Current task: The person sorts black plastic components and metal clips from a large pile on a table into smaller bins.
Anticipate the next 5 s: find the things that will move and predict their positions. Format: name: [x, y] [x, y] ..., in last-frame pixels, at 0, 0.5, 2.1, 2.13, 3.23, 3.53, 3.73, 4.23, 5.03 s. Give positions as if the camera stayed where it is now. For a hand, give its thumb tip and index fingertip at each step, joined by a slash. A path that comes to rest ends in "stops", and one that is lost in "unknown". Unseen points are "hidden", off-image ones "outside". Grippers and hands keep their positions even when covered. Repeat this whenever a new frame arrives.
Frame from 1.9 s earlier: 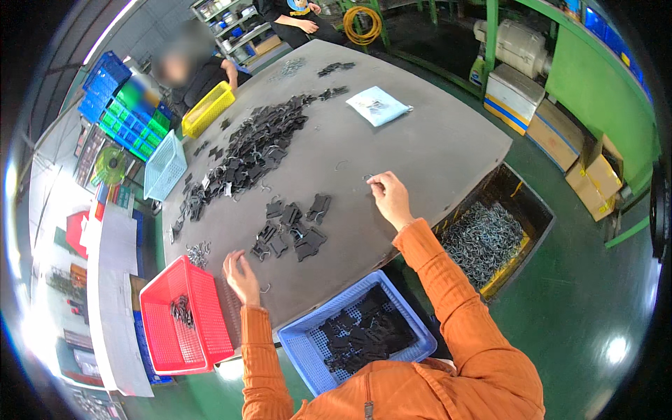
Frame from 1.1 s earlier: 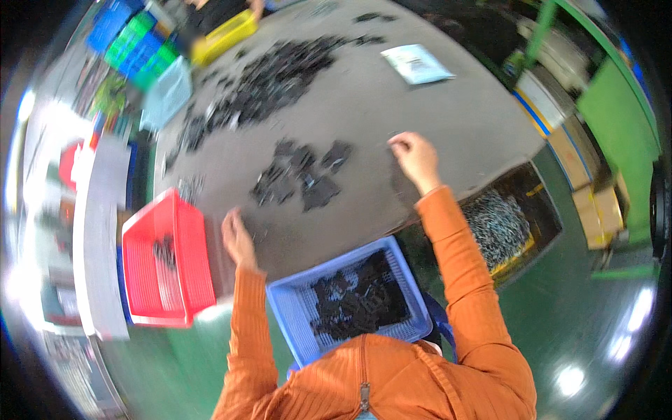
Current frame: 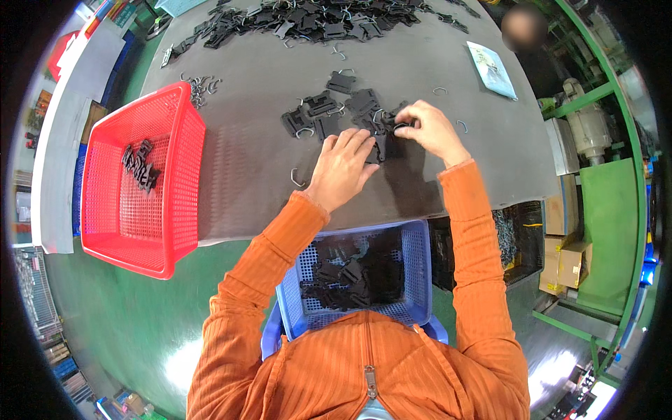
black plastic buckle: [295, 122] [295, 122] [295, 122] [295, 122] [295, 122] [295, 122] [295, 122] [300, 135] [256, 140]
black plastic buckle: [328, 127] [328, 127] [328, 127] [328, 127] [325, 151] [325, 158] [327, 158] [338, 196] hidden
black plastic buckle: [320, 103] [320, 103] [320, 103] [320, 103] [320, 103] [316, 132] [318, 133] [328, 168] hidden
black plastic buckle: [376, 149] [388, 143] [381, 192] [381, 192] hidden hidden hidden hidden hidden
black plastic buckle: [400, 122] hidden [399, 164] [399, 162] hidden hidden hidden hidden hidden
left hand: [373, 165]/[373, 139] [398, 142]/[396, 111] [354, 184]/[357, 154] [355, 188]/[357, 157] [315, 158]/[314, 128] [269, 156]/[266, 131] [292, 140]/[287, 115] [296, 145]/[292, 133] [345, 88]/[342, 71]
right hand: [400, 128]/[403, 117] [406, 126]/[405, 123] [397, 162]/[396, 146] [398, 157]/[396, 142] [331, 120]/[328, 100] [327, 150]/[321, 129] [333, 152]/[327, 135] [333, 175]/[326, 154] [359, 100]/[375, 87]

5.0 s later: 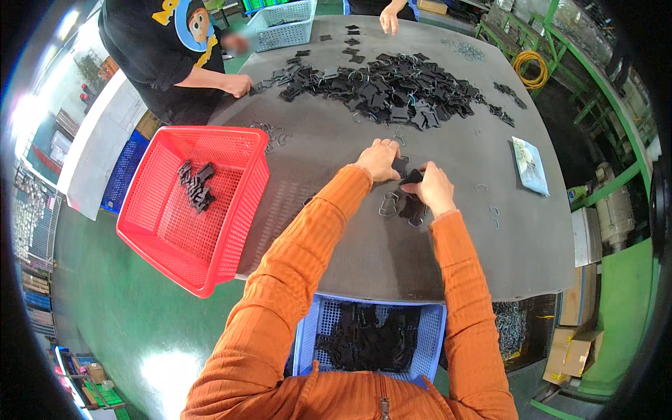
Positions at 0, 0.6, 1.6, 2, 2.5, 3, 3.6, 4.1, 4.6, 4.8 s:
black plastic buckle: [413, 208] [413, 208] [418, 195] hidden hidden hidden hidden hidden hidden hidden
bunch of black buckles and metal clips: hidden hidden hidden hidden hidden hidden [413, 111] [413, 111] [402, 119] [390, 136]
left hand: [397, 172]/[398, 156] [363, 280]/[369, 271] [345, 230]/[323, 193] [399, 190]/[383, 150] [414, 200]/[423, 185] [343, 187]/[354, 171] [368, 186]/[371, 175] [361, 109]/[344, 98] [372, 95]/[352, 85] [379, 123]/[362, 107]
right hand: [407, 186]/[423, 176] [408, 239]/[412, 226] [408, 209]/[417, 195] [465, 237]/[483, 218] [424, 186]/[420, 170] [421, 196]/[425, 179] [531, 291]/[539, 281] [470, 121]/[486, 117] [411, 104]/[415, 90] [396, 132]/[401, 117]

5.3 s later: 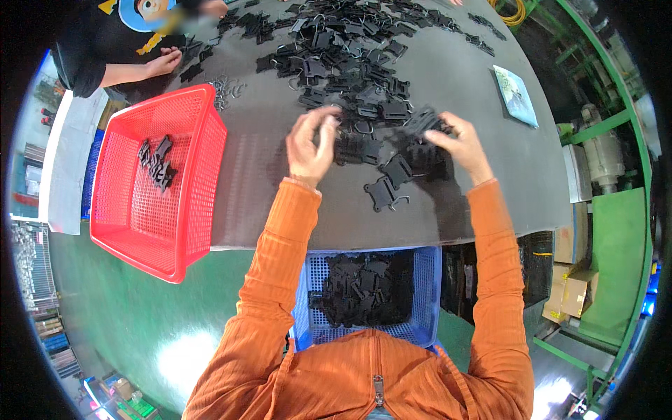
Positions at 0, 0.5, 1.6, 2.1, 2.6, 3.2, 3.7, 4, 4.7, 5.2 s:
left hand: [335, 120]/[334, 106] [351, 153]/[351, 139] [337, 99]/[341, 89] [314, 133]/[311, 129] [281, 119]/[281, 115] [315, 131]/[306, 111] [330, 91]/[326, 79] [339, 77]/[332, 68] [330, 84]/[333, 82] [313, 104]/[309, 98]
right hand: [429, 137]/[433, 124] [400, 162]/[394, 150] [410, 152]/[413, 139] [353, 126]/[347, 121] [329, 122]/[323, 116] [332, 106]/[336, 102] [347, 94]/[352, 86] [355, 86]/[362, 79] [350, 81]/[350, 83] [381, 104]/[389, 107]

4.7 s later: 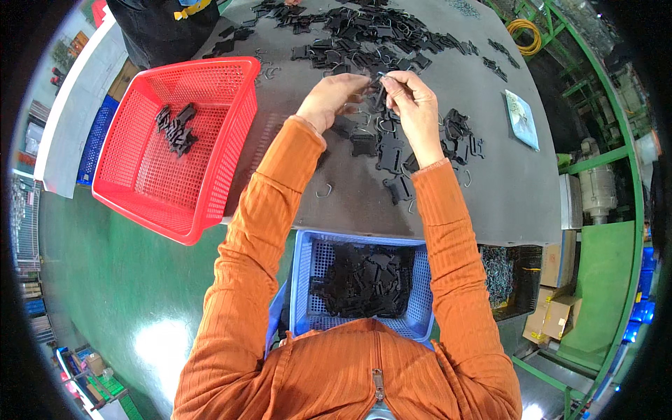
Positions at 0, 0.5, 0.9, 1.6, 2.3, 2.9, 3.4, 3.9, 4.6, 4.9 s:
black plastic buckle: [320, 160] [320, 160] [320, 160] [320, 160] [320, 160] [301, 117] [359, 216] hidden hidden hidden
black plastic buckle: [398, 188] [398, 188] [398, 188] [398, 188] [398, 188] [398, 188] [398, 188] [412, 197] [401, 241] hidden
left hand: [364, 82]/[366, 80] [345, 97]/[342, 91] [337, 88]/[338, 88] [331, 190]/[334, 174] [346, 140]/[345, 118] [314, 124]/[307, 99] [348, 219]/[359, 205] [386, 184]/[387, 175] [375, 172]/[374, 171] [370, 219]/[365, 217]
right hand: [387, 81]/[386, 83] [406, 108]/[413, 112] [422, 116]/[431, 126] [380, 160]/[392, 134] [402, 113]/[408, 106] [377, 138]/[373, 120] [385, 238]/[380, 212] [428, 205]/[434, 188] [398, 254]/[398, 235] [417, 172]/[434, 156]

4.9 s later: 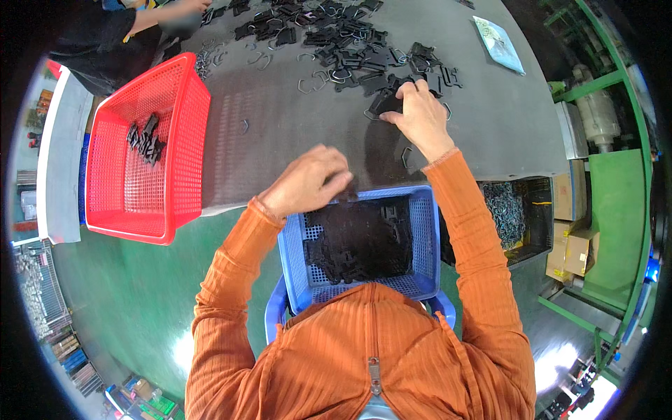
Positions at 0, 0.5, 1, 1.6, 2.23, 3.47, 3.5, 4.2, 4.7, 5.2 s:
left hand: [342, 176]/[338, 175] [376, 91]/[373, 75] [353, 154]/[350, 152] [362, 116]/[368, 94] [372, 97]/[378, 82] [364, 155]/[360, 161] [364, 147]/[361, 153] [386, 59]/[387, 56] [363, 57]/[362, 46] [349, 61]/[352, 49]
right hand: [386, 116]/[401, 95] [363, 166]/[372, 127] [430, 111]/[435, 93] [412, 105]/[412, 90] [469, 96]/[486, 90] [412, 121]/[415, 116] [419, 101]/[423, 98] [428, 60]/[429, 58] [423, 31]/[426, 23] [418, 46]/[416, 47]

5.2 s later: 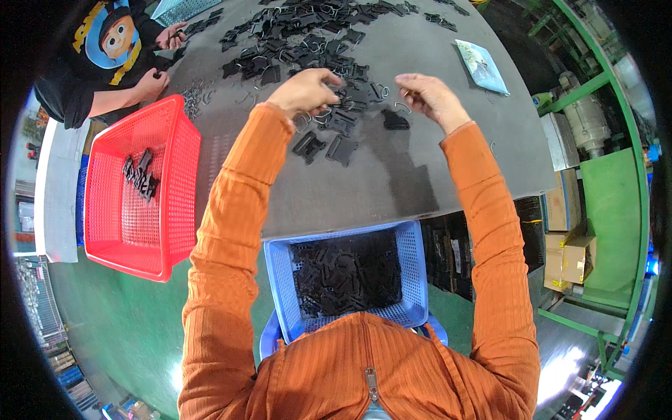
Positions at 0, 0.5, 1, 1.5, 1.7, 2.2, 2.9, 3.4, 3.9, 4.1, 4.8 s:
black plastic buckle: [395, 120] [395, 120] [395, 120] [395, 120] [381, 120] [358, 217] hidden hidden hidden hidden hidden
black plastic buckle: [341, 149] [341, 149] [341, 149] [341, 149] [357, 160] hidden hidden hidden hidden hidden hidden
left hand: [332, 99]/[336, 85] [360, 115]/[356, 108] [322, 94]/[325, 90] [336, 167]/[334, 150] [348, 164]/[346, 143] [346, 232]/[349, 219] [291, 137]/[288, 117] [344, 124]/[345, 109] [386, 80]/[381, 75] [381, 74]/[371, 77] [343, 83]/[332, 90]
right hand: [400, 78]/[399, 79] [428, 114]/[435, 107] [340, 100]/[347, 93] [416, 125]/[424, 113] [388, 140]/[395, 122] [364, 227]/[359, 210] [384, 104]/[383, 106] [438, 129]/[439, 129] [448, 116]/[446, 113] [444, 114]/[445, 107] [427, 113]/[433, 100]

